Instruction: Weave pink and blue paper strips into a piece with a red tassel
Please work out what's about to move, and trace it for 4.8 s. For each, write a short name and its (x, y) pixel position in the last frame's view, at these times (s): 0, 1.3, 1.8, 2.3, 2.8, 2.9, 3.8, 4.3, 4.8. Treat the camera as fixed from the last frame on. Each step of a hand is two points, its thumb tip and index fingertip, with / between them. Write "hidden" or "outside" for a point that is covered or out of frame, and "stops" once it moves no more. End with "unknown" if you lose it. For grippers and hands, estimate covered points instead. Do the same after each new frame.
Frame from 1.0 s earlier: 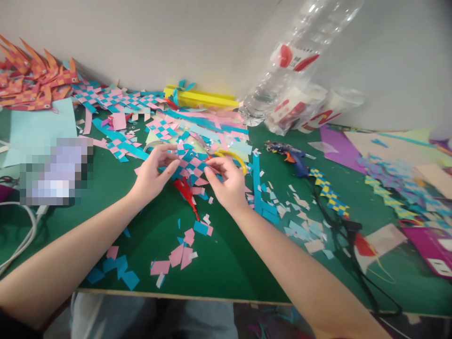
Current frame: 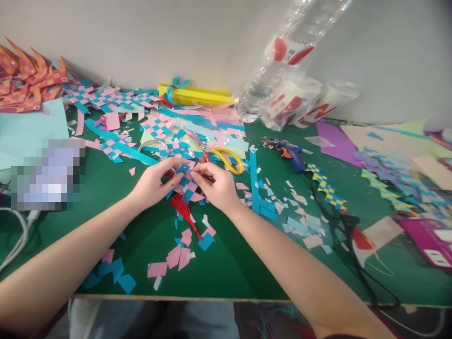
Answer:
red tassel: (183, 209) (184, 212) (183, 216) (183, 216) (182, 217) (182, 217) (182, 220) stops
left hand: (181, 175)/(188, 164) (182, 174)/(187, 162) (185, 177)/(178, 184) (185, 178)/(180, 182) (185, 179)/(184, 178) stops

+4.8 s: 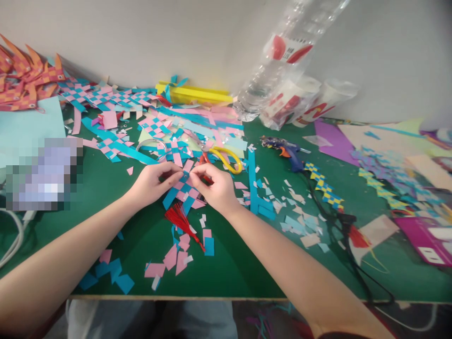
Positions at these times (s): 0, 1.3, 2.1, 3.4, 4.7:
small pink and blue woven paper piece: (183, 189) (182, 195) (179, 194) stops

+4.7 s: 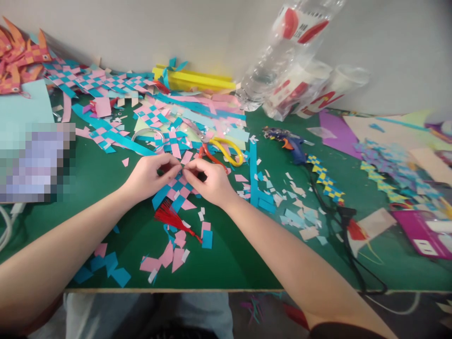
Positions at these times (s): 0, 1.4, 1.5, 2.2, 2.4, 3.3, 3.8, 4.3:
left hand: (180, 168)/(178, 173) (179, 168)/(178, 172) (180, 168)/(178, 172) (179, 169)/(177, 175) (179, 170)/(175, 177) (173, 172)/(170, 179) (172, 173)/(171, 180) (175, 169)/(174, 175)
right hand: (184, 173)/(185, 177) (186, 172)/(187, 178) (186, 172)/(187, 177) (185, 173)/(185, 178) (184, 174)/(184, 178) (179, 175)/(185, 181) (180, 176)/(187, 186) (181, 175)/(185, 180)

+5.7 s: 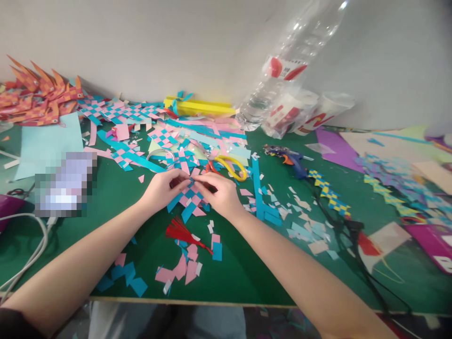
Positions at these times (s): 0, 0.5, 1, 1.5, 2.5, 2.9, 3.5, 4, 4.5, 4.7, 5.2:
small pink and blue woven paper piece: (189, 198) (188, 196) (192, 193) (192, 194) (192, 184) (193, 184) (192, 184) (191, 182) (184, 195) stops
left hand: (189, 182)/(189, 182) (189, 181)/(189, 181) (190, 181)/(190, 184) (190, 181)/(189, 184) (192, 184)/(190, 180) (192, 184)/(190, 171) (191, 182)/(189, 170) (187, 177)/(186, 167) (170, 171)/(173, 166) stops
right hand: (197, 184)/(191, 180) (195, 184)/(193, 183) (194, 185)/(196, 188) (196, 184)/(198, 189) (203, 178)/(203, 183) (203, 178)/(203, 180) (202, 178)/(203, 184) (203, 178)/(202, 178) (199, 182)/(196, 186) stops

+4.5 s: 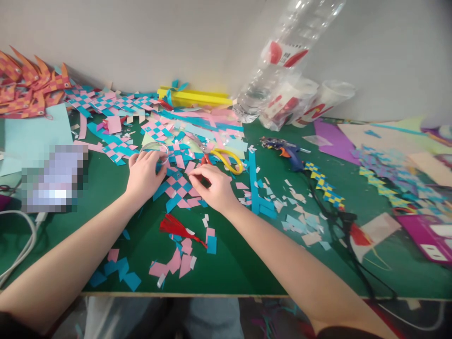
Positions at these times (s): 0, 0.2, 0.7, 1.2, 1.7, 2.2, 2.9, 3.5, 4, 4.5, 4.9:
roll of clear tape: (154, 153) (154, 154) (154, 155) (174, 148) (179, 150) (178, 151) (180, 158) (183, 162) (183, 165) stops
left hand: (163, 165)/(167, 160) (163, 165)/(167, 159) (161, 165)/(167, 162) (171, 162)/(176, 156) (176, 166)/(180, 161) (175, 167)/(180, 161) (181, 174)/(185, 171) (181, 175)/(186, 173) (184, 178)/(186, 175) stops
right hand: (193, 176)/(190, 180) (193, 176)/(190, 182) (192, 177)/(190, 183) (194, 177)/(189, 169) (192, 177)/(190, 168) (193, 177)/(191, 166) (193, 178)/(192, 165) (194, 178)/(190, 172) (192, 179)/(188, 178) stops

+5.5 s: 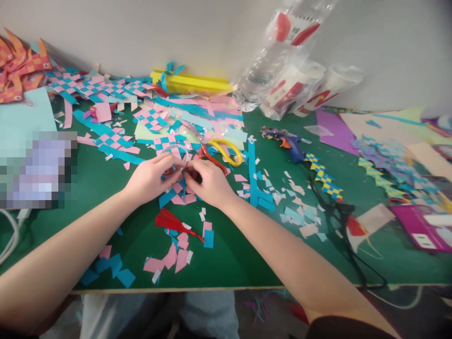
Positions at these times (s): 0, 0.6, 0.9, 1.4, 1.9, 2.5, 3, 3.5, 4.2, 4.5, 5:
small pink and blue woven paper piece: (174, 184) (174, 184) (174, 184) (174, 184) (174, 184) (174, 184) (174, 184) (174, 184) (172, 187) (173, 186) (176, 172)
roll of clear tape: (179, 160) (180, 163) (180, 162) (179, 163) (169, 156) (148, 142) (136, 140) (132, 139) stops
scissors with red and yellow handles: (213, 149) (213, 149) (213, 149) (213, 149) (213, 149) (212, 148) (217, 139) (220, 140) (225, 145) stops
left hand: (179, 172)/(183, 169) (179, 172)/(183, 168) (179, 173)/(184, 169) (180, 173)/(186, 167) (172, 160)/(175, 155) (153, 147)/(159, 148) (150, 153)/(156, 145) (168, 161)/(171, 157) (179, 176)/(181, 169) (179, 174)/(178, 170) (172, 162)/(172, 153)
right hand: (187, 174)/(182, 173) (187, 174)/(183, 172) (187, 174)/(183, 172) (187, 174)/(182, 172) (200, 162)/(194, 162) (208, 157)/(205, 156) (217, 151)/(213, 148) (219, 150)/(216, 146) (187, 173)/(187, 177) (186, 175)/(183, 176) (186, 173)/(186, 173)

